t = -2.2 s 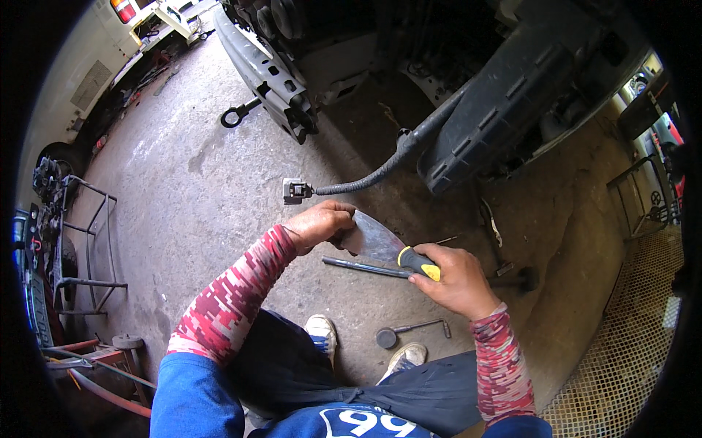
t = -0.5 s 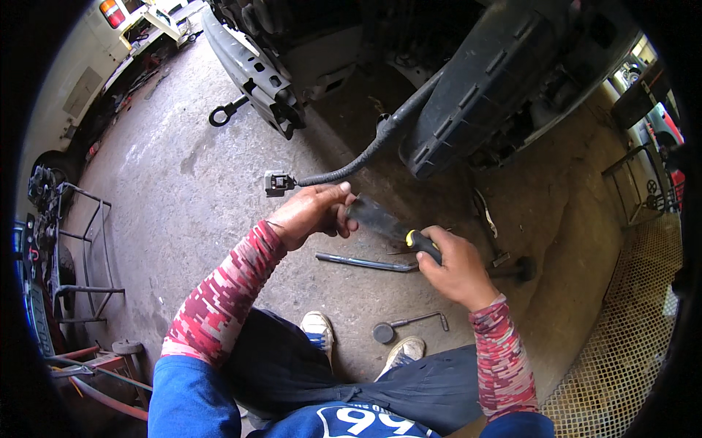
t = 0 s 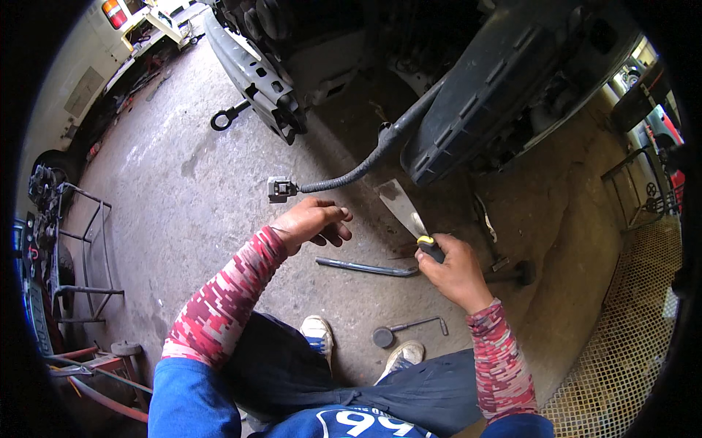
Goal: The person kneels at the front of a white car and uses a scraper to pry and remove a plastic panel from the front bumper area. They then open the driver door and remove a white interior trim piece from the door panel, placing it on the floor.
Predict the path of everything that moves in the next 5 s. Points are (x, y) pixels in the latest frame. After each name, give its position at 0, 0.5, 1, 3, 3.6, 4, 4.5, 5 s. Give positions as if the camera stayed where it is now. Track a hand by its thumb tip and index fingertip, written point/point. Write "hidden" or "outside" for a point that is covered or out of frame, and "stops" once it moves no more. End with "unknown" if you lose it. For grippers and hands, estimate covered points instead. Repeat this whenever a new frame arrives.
scraper with yellow and black handle: (416, 227) (423, 256) (422, 250) (446, 245) (436, 257) (419, 282) (405, 275) (404, 262)
left hand: (344, 209)/(347, 219) (346, 244)/(340, 244) (343, 243)/(338, 241) (340, 247)/(334, 246) (343, 244)/(336, 243) (369, 238)/(356, 244) (367, 262)/(361, 265) (364, 282)/(356, 281)
right hand: (418, 255)/(422, 247) (429, 271)/(436, 263) (429, 268)/(435, 256) (449, 234)/(435, 235) (442, 246)/(428, 250) (419, 240)/(415, 274) (421, 256)/(418, 258) (446, 225)/(445, 220)

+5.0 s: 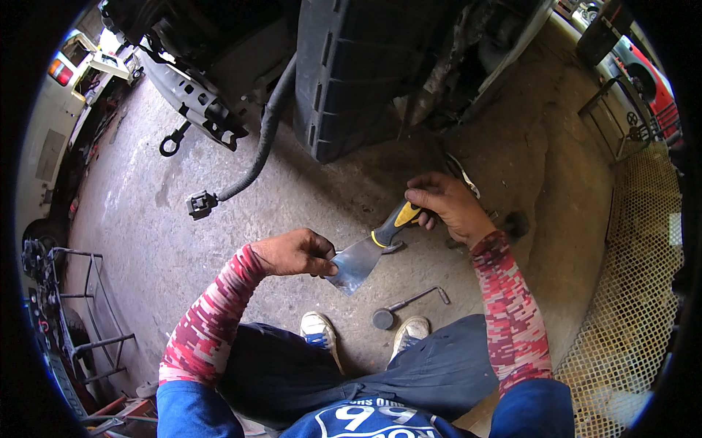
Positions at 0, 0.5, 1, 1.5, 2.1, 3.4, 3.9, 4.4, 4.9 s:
left hand: (338, 271)/(332, 272) (342, 287)/(336, 286) unknown
right hand: (410, 193)/(411, 188) (402, 193)/(401, 193) (402, 193)/(401, 198) (397, 210)/(400, 215) (392, 267)/(401, 244) (399, 252)/(396, 229) (401, 252)/(400, 233) (409, 251)/(410, 231) (409, 258)/(408, 241)

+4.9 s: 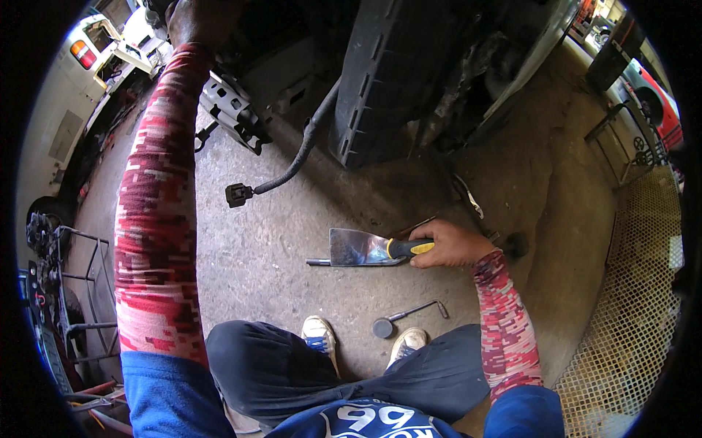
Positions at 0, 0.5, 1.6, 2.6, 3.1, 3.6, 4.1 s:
scraper with yellow and black handle: (384, 249) (383, 254) (388, 291) (386, 285) stops
right hand: (413, 265)/(412, 250) (412, 267)/(411, 252) (407, 286)/(406, 279) (407, 279)/(405, 273) stops

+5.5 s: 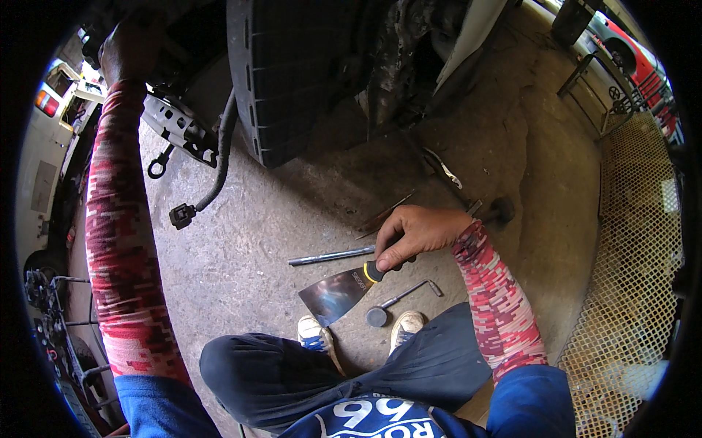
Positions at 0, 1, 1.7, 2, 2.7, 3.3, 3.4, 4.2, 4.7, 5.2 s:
scraper with yellow and black handle: (361, 277) (361, 274) (357, 273) (363, 268) (357, 259) (365, 250) (366, 250) (377, 246) (384, 227) (384, 240)
left hand: (154, 21)/(146, 18) (159, 18)/(151, 14) (151, 30)/(146, 25) (149, 29)/(149, 26) (153, 30)/(149, 30) (151, 42)/(148, 27) (151, 44)/(146, 27) (148, 37)/(139, 27) (151, 38)/(142, 28) (155, 29)/(148, 24)
right hand: (379, 269)/(380, 264) (383, 267)/(384, 258) (376, 266)/(384, 260) (377, 265)/(385, 258) (380, 257)/(382, 250) (386, 252)/(384, 241) (388, 251)/(387, 240) (394, 249)/(392, 235) (396, 241)/(386, 218) (391, 252)/(395, 236)

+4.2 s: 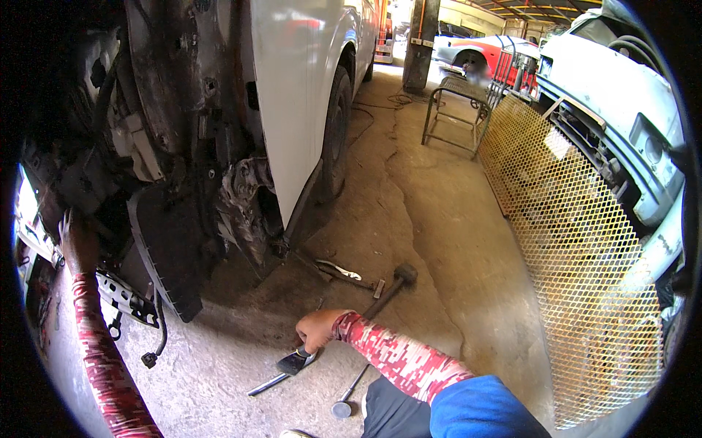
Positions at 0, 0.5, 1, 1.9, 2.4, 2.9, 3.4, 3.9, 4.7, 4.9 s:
scraper with yellow and black handle: (299, 355) (301, 339) (306, 348) (310, 348) (304, 347) (308, 341) (318, 329) (300, 333) (291, 337) (287, 335)
right hand: (312, 352)/(309, 342) (315, 345)/(301, 331) (314, 355)/(314, 342) (320, 353)/(321, 342) (317, 352)/(315, 340) (324, 347)/(320, 335) (336, 338)/(327, 321) (320, 339)/(312, 323) (304, 343)/(303, 326) (303, 338)/(303, 324)

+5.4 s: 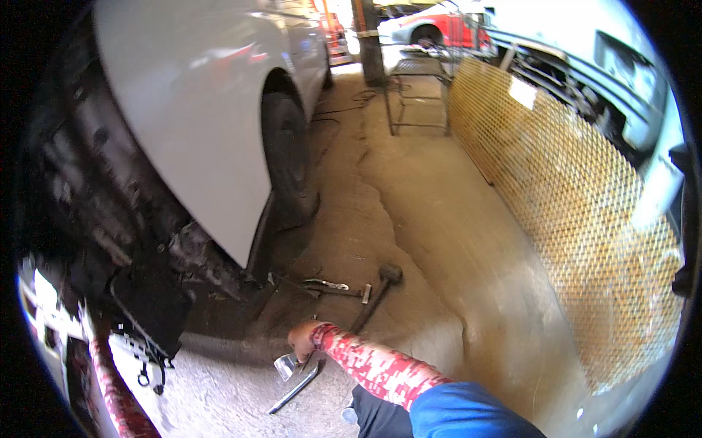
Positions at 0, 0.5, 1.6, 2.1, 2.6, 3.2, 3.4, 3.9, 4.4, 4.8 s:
scraper with yellow and black handle: (292, 360) (308, 378) (513, 388) (514, 329) (507, 412) (556, 403) (572, 342) (537, 179) hidden hidden
right hand: (307, 361)/(303, 351) (324, 381)/(317, 370) (503, 410)/(511, 413) (507, 367)/(520, 371) outside/(515, 437) (552, 434)/(559, 435) (572, 372)/(572, 378) (540, 193)/(550, 205) (455, 124)/(465, 135) (434, 96)/(442, 105)

